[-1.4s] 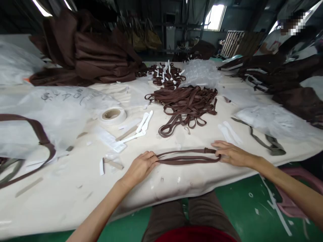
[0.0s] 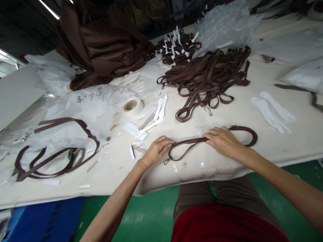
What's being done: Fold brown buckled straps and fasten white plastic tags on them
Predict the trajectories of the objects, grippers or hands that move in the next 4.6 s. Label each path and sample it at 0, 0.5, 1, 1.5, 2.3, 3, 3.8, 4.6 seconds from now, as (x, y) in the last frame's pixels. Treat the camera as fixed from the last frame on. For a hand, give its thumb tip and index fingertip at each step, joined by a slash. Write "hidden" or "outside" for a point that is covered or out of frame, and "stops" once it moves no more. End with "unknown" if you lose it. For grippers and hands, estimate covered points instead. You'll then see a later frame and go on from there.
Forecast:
brown buckled strap: (202, 141) (203, 140) (197, 143) (202, 147) (183, 148) (185, 144) (192, 147) (208, 139)
left hand: (171, 146)/(175, 144) (177, 155)/(177, 146) (174, 147)/(181, 139) (174, 146)/(181, 139) (173, 148)/(179, 147) (180, 152)/(180, 144) (196, 147)/(196, 149) (210, 141)/(207, 146)
right hand: (207, 141)/(207, 141) (208, 139)/(210, 142) (214, 146)/(204, 149) (212, 150)/(211, 154) (193, 146)/(195, 147) (195, 143)/(193, 146) (196, 145)/(198, 145) (259, 108)/(258, 108)

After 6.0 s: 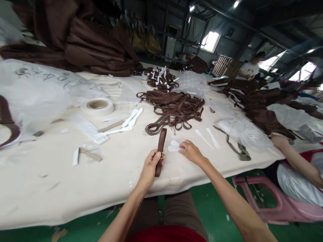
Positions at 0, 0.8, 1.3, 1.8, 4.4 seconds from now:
brown buckled strap: (160, 152) (169, 158) (172, 159) (170, 161) (168, 164)
white plastic tag: (174, 149) (171, 164) (171, 166) (172, 167) (166, 154)
white plastic tag: (177, 144) (183, 147) stops
left hand: (162, 153)/(162, 156) (168, 164)/(169, 163) (168, 164)/(165, 165) (165, 165)/(167, 160) (164, 169)/(169, 165)
right hand: (181, 151)/(180, 150) (171, 156)/(174, 161) (170, 169)/(169, 167) (173, 168)/(170, 171) (153, 166)/(156, 170)

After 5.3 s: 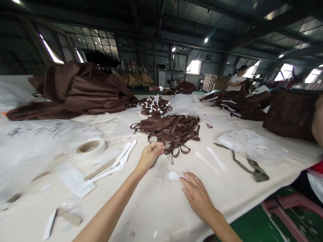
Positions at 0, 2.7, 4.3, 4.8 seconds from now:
white plastic tag: (178, 177) (204, 163) stops
brown buckled strap: hidden (159, 169) (183, 172) (196, 180)
left hand: (158, 153)/(157, 150) (160, 162)/(159, 166) (138, 201)/(142, 204) (126, 229)/(136, 218)
right hand: (185, 187)/(179, 179) (146, 199)/(147, 199) (261, 126)/(255, 128) (267, 140)/(266, 138)

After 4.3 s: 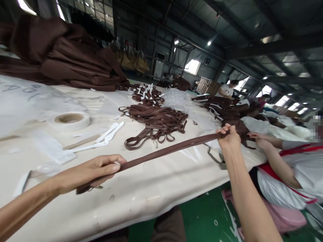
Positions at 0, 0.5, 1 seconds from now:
brown buckled strap: (167, 151) (175, 158) (171, 168)
left hand: (124, 166)/(126, 172) (110, 186)/(118, 182) (115, 183)/(115, 181)
right hand: (233, 126)/(228, 126) (235, 137)/(234, 134) (204, 133)/(203, 126)

